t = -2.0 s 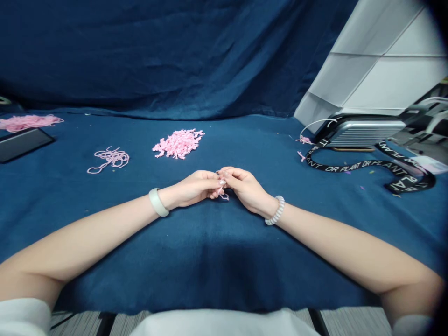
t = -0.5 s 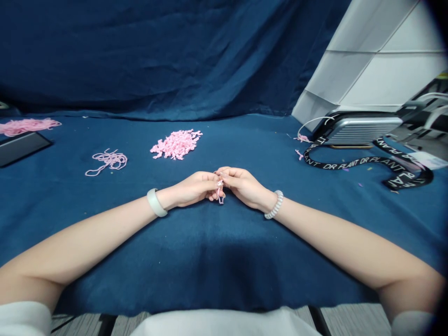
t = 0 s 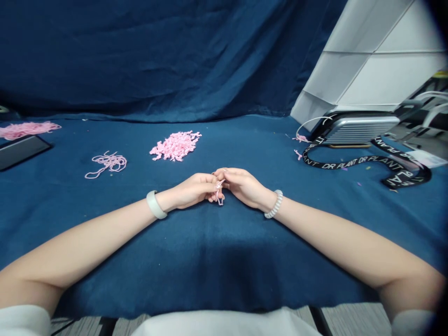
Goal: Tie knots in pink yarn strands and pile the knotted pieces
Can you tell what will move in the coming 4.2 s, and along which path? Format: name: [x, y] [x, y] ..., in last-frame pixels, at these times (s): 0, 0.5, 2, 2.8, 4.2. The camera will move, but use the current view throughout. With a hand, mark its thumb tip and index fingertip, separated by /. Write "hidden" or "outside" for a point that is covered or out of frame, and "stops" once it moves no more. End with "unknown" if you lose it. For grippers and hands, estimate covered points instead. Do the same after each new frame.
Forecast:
left hand: [224, 188]/[221, 193] [221, 185]/[219, 194] [221, 183]/[219, 190] [218, 187]/[215, 196] [222, 179]/[219, 190]
right hand: [222, 174]/[218, 179] [222, 179]/[215, 176] [223, 172]/[220, 172] [217, 186]/[212, 183] [221, 173]/[222, 174]

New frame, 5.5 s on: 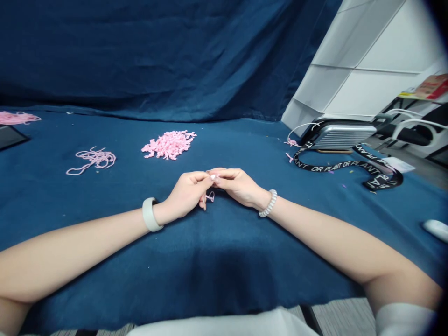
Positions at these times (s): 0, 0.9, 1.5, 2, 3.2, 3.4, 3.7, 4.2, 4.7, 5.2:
pink yarn strand: [211, 193] [219, 177] [223, 189] [212, 201] [210, 201] [210, 201] [210, 200] [216, 179] [221, 172] [227, 188]
left hand: [217, 176]/[213, 190] [221, 184]/[217, 192] [225, 210]/[219, 212] [211, 172]/[212, 172] [214, 176]/[209, 183] [214, 176]/[209, 183] [211, 172]/[209, 178] [220, 184]/[221, 191] [213, 178]/[212, 186] [225, 213]/[220, 215]
right hand: [215, 181]/[209, 176] [221, 166]/[221, 172] [219, 166]/[221, 174] [211, 180]/[212, 187] [207, 185]/[211, 192] [207, 185]/[212, 192] [208, 183]/[211, 190] [219, 168]/[220, 175] [230, 158]/[230, 166] [227, 160]/[228, 168]

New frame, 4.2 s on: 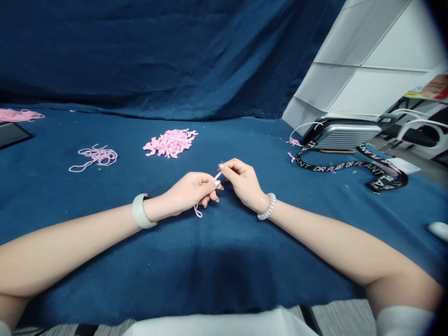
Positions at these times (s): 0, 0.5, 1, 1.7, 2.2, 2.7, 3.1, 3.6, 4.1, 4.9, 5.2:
pink yarn strand: [216, 177] [221, 171] [228, 186] [223, 180] [217, 181] [213, 184] [211, 191] [212, 189] [211, 190] [211, 188] [210, 193]
left hand: [221, 183]/[222, 190] [214, 176]/[213, 184] [226, 212]/[220, 213] [225, 193]/[227, 188] [216, 176]/[214, 179] [217, 177]/[214, 186] [217, 181]/[213, 188] [218, 192]/[214, 197] [219, 194]/[212, 200] [217, 182]/[217, 187] [219, 186]/[217, 190]
right hand: [220, 167]/[220, 174] [231, 156]/[231, 164] [228, 158]/[228, 167] [220, 165]/[222, 174] [218, 168]/[220, 173] [216, 174]/[216, 180] [214, 179]/[215, 182] [212, 186]/[212, 190] [210, 188]/[207, 195] [213, 175]/[215, 179] [211, 178]/[216, 184]

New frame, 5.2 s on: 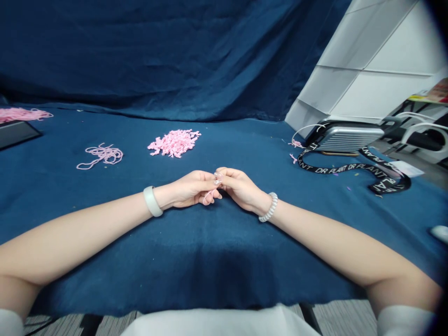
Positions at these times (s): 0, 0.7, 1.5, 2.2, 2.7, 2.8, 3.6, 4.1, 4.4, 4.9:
pink yarn strand: [214, 191] [214, 192] [218, 187] [224, 173] [223, 179] [222, 185] [220, 171] [218, 172] [219, 176] [219, 176]
left hand: [223, 184]/[220, 189] [225, 188]/[221, 191] [224, 187]/[225, 187] [224, 182]/[220, 188] [219, 193]/[217, 194] [219, 197]/[218, 197] [216, 180]/[224, 183] [221, 170]/[220, 174] [222, 174]/[220, 177] [222, 178]/[221, 179]
right hand: [215, 177]/[219, 183] [221, 181]/[210, 176] [217, 173]/[219, 179] [226, 162]/[227, 168] [224, 166]/[223, 172] [221, 169]/[221, 175] [215, 176]/[218, 182] [222, 169]/[221, 176] stops

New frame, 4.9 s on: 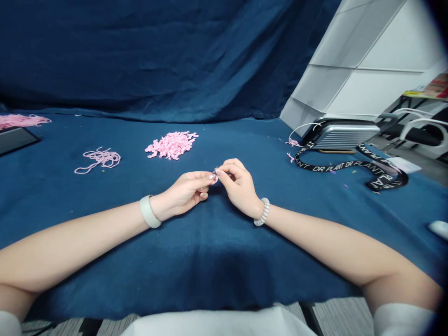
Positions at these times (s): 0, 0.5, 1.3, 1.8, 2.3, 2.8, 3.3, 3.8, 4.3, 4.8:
pink yarn strand: [215, 177] [215, 175] [215, 183] [215, 189] [215, 187] [214, 183] [215, 184] [216, 187] [214, 181] [212, 181]
left hand: [217, 179]/[217, 180] [215, 172]/[212, 173] [220, 192]/[214, 191] [218, 187]/[213, 188] [217, 187]/[212, 188] [216, 182]/[208, 185] [216, 183]/[207, 186] [219, 186]/[210, 190] [215, 180]/[207, 184] [214, 179]/[206, 183]
right hand: [218, 171]/[216, 176] [220, 169]/[218, 175] [210, 185]/[210, 176] [214, 165]/[216, 190] [210, 179]/[218, 190] [216, 180]/[220, 187] [213, 173]/[220, 185] [210, 181]/[221, 190] [217, 178]/[220, 186] [216, 181]/[218, 186]

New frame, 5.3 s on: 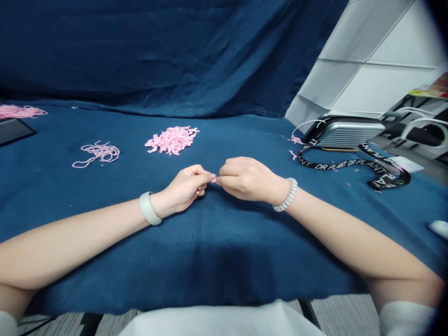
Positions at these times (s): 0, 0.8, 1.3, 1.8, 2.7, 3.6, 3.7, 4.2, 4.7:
pink yarn strand: [214, 178] [218, 183] [219, 187] [219, 186] [218, 179] [218, 172] stops
left hand: [216, 177]/[205, 180] [221, 182]/[212, 186] [221, 184]/[214, 189] [220, 182]/[213, 188] [206, 170]/[210, 170] [217, 173]/[216, 172] [217, 173]/[217, 174] [217, 174]/[221, 175] [220, 174]/[222, 178]
right hand: [220, 182]/[226, 188] [222, 184]/[220, 189] [223, 185]/[221, 189] [223, 184]/[221, 189] [224, 179]/[216, 184] [217, 172]/[218, 174] stops

